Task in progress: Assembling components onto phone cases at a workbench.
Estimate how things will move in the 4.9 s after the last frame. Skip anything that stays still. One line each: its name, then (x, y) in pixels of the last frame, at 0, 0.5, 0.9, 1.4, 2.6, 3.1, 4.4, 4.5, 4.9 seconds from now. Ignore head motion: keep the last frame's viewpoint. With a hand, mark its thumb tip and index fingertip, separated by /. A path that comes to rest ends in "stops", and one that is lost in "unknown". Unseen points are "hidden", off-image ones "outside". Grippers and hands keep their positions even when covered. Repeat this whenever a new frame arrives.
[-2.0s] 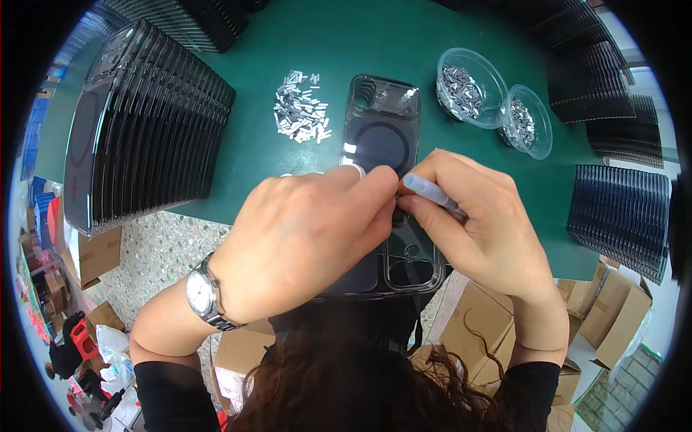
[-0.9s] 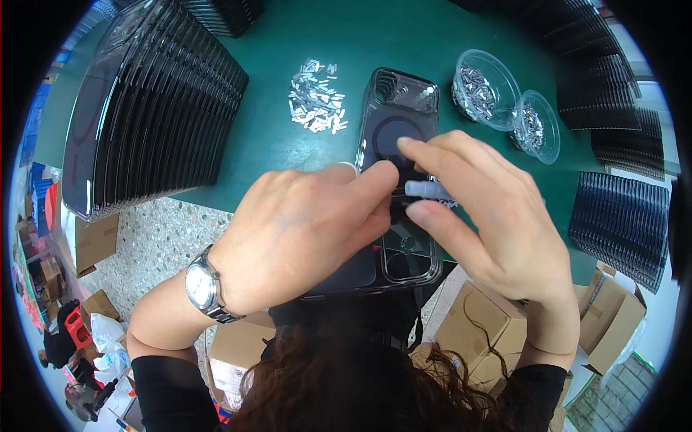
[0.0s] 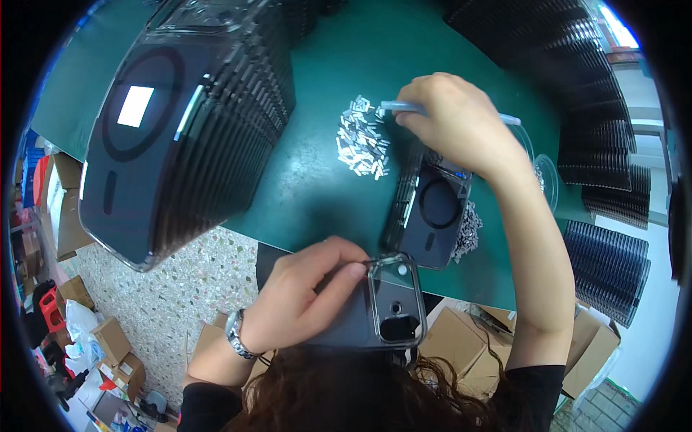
light blue pen-like tool: (452, 111) (425, 106) (489, 115) (472, 225) (513, 255) (537, 219) (493, 241) (494, 240) (509, 233)
clear dark phone case: (341, 305) (336, 267) (366, 262) (413, 268) (433, 286) outside (96, 156) stops
clear dark phone case: (438, 205) (438, 205) (438, 205) (438, 205) (438, 205) (438, 205) (431, 186) (420, 165) (370, 220)
left hand: (356, 270)/(359, 262) (343, 233)/(343, 221) (360, 223)/(361, 213) (406, 223)/(412, 215) (435, 274)/(436, 263) (320, 135)/outside (457, 195)/(470, 116) (466, 172)/(451, 82) (360, 191)/(362, 147)
right hand: (408, 115)/(410, 103) (393, 120)/(397, 112) (433, 138)/(440, 131) (460, 224)/(456, 218) (473, 248)/(488, 228) (530, 225)/(545, 209) (474, 230)/(477, 220) (474, 228)/(478, 221) (493, 228)/(497, 224)

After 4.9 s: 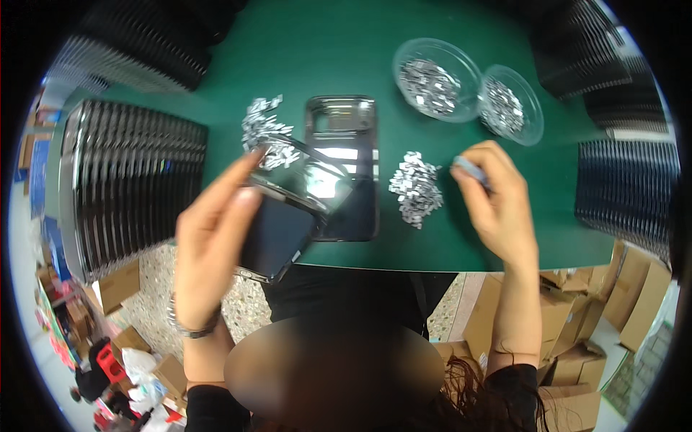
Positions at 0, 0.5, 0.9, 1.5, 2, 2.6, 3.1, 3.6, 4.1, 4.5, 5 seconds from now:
light blue pen-like tool: (479, 174) (389, 189) (399, 195) (397, 203) (401, 205) (398, 207) (407, 210) (400, 204) (379, 201) (384, 192) (368, 184)
clear dark phone case: (290, 208) (313, 261) (313, 262) (308, 261) (297, 260) (296, 262) (300, 261) (296, 259) (288, 258) (289, 255) (284, 265)
left hand: (239, 188)/(240, 146) (307, 217)/(304, 213) (307, 222)/(308, 213) (311, 227)/(305, 218) (299, 222)/(297, 211) (299, 226)/(298, 217) (301, 227)/(300, 217) (297, 226)/(296, 212) (292, 224)/(290, 209) (288, 224)/(288, 210) (278, 224)/(276, 209)
right hand: (454, 175)/(458, 167) (365, 216)/(341, 202) (367, 215)/(348, 199) (364, 225)/(333, 185) (357, 220)/(325, 182) (358, 223)/(321, 185) (363, 226)/(327, 188) (343, 219)/(325, 193) (329, 217)/(304, 186) (333, 216)/(305, 183) (327, 215)/(297, 184)

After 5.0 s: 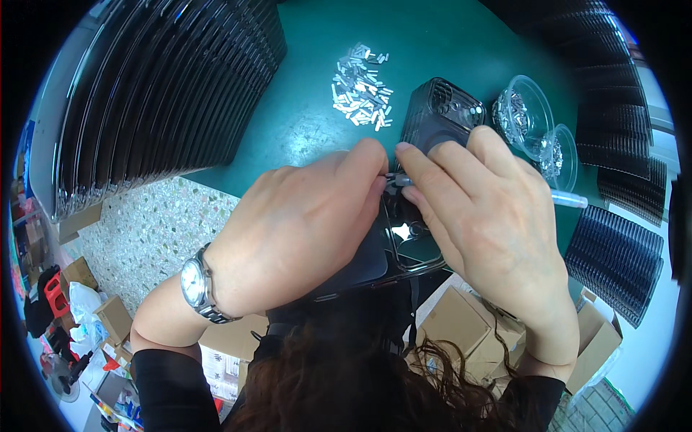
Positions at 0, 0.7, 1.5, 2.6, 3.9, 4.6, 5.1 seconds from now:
light blue pen-like tool: (490, 189) (469, 211) (484, 213) (451, 49) (505, 197) (519, 221) (527, 223)
clear dark phone case: (362, 240) (362, 257) (361, 264) (328, 248) (413, 236) (417, 238) (432, 240)
left hand: (363, 191)/(368, 174) (357, 222)/(375, 197) (365, 221)/(370, 208) (331, 213)/(331, 196) (412, 187)/(422, 177) (418, 202)/(426, 189) (440, 194)/(453, 187)
right hand: (426, 200)/(413, 157) (429, 217)/(423, 204) (427, 234)/(419, 203) (409, 56)/(403, 44) (467, 204)/(465, 187) (466, 220)/(470, 183) (476, 214)/(486, 192)

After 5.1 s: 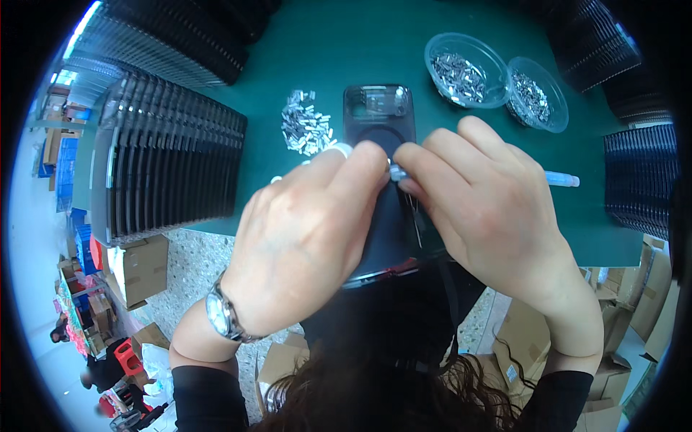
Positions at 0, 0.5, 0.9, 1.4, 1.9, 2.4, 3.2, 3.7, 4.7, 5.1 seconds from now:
light blue pen-like tool: (484, 175) (524, 153) (522, 157) (520, 166) (511, 165) (510, 169) (525, 194) (470, 207) (464, 184) (385, 64)
clear dark phone case: (378, 227) (352, 185) (106, 154) (105, 146) stops
clear dark phone case: (379, 140) (379, 140) (379, 140) (379, 140) (385, 150) (278, 182) (389, 249) (396, 248) (358, 238) (325, 252)
left hand: (359, 182)/(368, 172) (344, 260)/(312, 192) (130, 161)/(95, 143) (126, 169)/(70, 133) (401, 158)/(374, 76) (224, 156)/(267, 119) (383, 207)/(389, 197) (396, 214)/(384, 206) (358, 203)/(355, 198) (314, 212)/(316, 206)
right hand: (421, 189)/(413, 163) (463, 153)/(458, 110) (486, 144)/(484, 132) (484, 155)/(485, 144) (484, 161)/(479, 154) (481, 173)/(476, 166) (484, 204)/(485, 199) (444, 218)/(429, 201) (413, 202)/(400, 176) (349, 83)/(348, 75)

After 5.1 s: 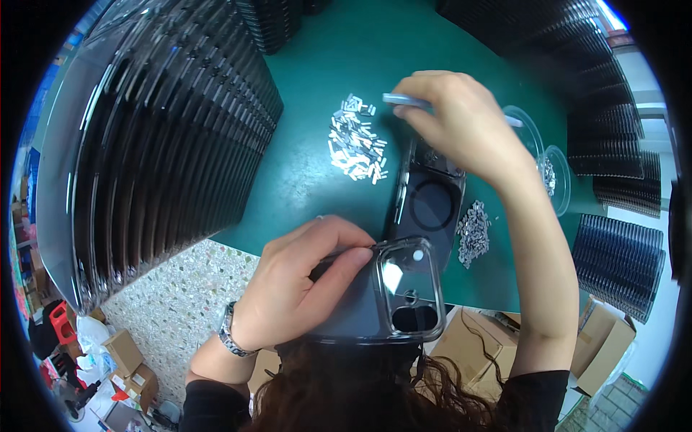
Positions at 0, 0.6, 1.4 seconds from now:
light blue pen-like tool: (452, 109) (422, 102) (492, 246)
clear dark phone case: (359, 294) (357, 266) (394, 274)
left hand: (359, 253)/(358, 245) (344, 228)/(344, 217) (407, 250)/(408, 243)
right hand: (409, 112)/(407, 101) (399, 112)/(397, 95) (447, 253)/(449, 233)

